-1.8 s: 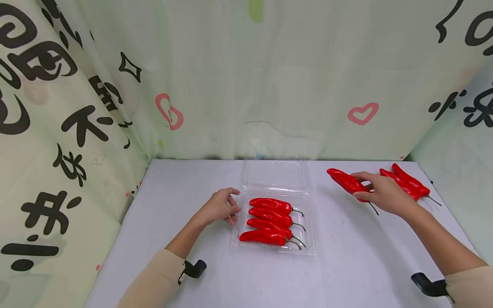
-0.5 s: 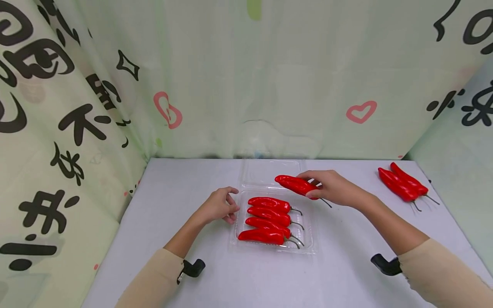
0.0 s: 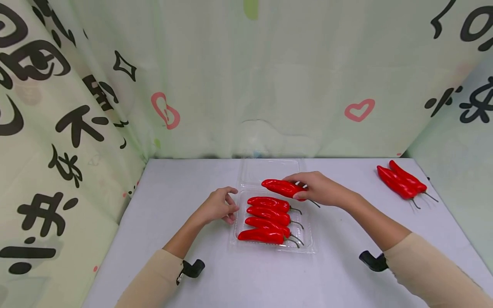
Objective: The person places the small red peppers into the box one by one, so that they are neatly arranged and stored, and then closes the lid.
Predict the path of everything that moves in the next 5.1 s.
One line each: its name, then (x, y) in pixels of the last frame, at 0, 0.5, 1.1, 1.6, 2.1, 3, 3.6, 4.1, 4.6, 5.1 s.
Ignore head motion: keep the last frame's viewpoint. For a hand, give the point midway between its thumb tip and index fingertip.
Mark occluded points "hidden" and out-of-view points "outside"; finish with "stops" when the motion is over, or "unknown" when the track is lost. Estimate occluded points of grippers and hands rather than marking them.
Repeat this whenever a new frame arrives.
red chili pepper: (283, 187) (273, 190) (268, 196) stops
right hand: (294, 190) (285, 193) (280, 198) (280, 200) (279, 199) (279, 200) (282, 197) (291, 197) (312, 191) (341, 183)

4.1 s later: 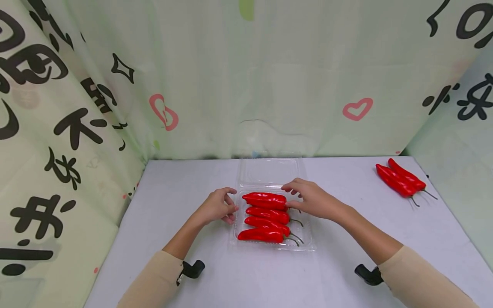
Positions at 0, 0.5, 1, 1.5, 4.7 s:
right hand: (290, 197) (311, 190) (340, 182) (369, 175) unknown

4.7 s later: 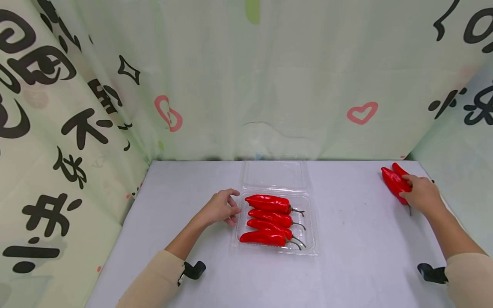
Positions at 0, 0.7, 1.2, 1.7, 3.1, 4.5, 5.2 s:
red chili pepper: hidden hidden (392, 184) (391, 186) (358, 179) (310, 181) (289, 187)

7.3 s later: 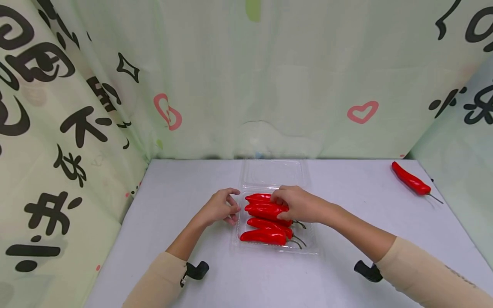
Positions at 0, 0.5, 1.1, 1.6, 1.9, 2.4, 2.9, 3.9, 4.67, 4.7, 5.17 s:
right hand: (280, 210) (279, 213) (279, 213) (278, 213) (278, 213) (280, 213) (280, 213) (294, 205) (335, 190) (337, 190) (367, 182)

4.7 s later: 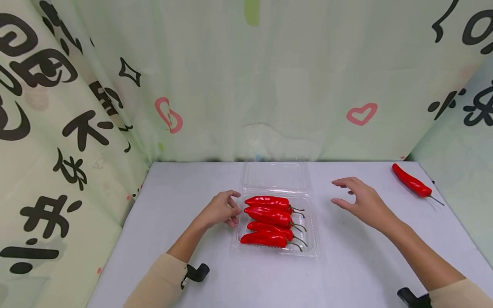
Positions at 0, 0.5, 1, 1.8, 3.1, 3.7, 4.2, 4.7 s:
right hand: (337, 192) (368, 184) (399, 179) (419, 175) unknown

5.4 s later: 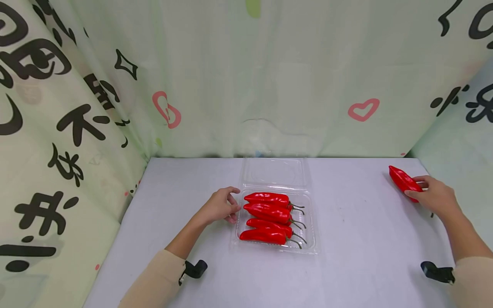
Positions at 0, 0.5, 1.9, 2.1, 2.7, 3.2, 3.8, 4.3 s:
red chili pepper: (406, 183) (403, 181) (357, 179) (347, 179) (325, 177) (307, 184) (288, 194) (276, 206)
right hand: (415, 187) (412, 184) (364, 182) (355, 182) (335, 180) (317, 187) (299, 197) (284, 207)

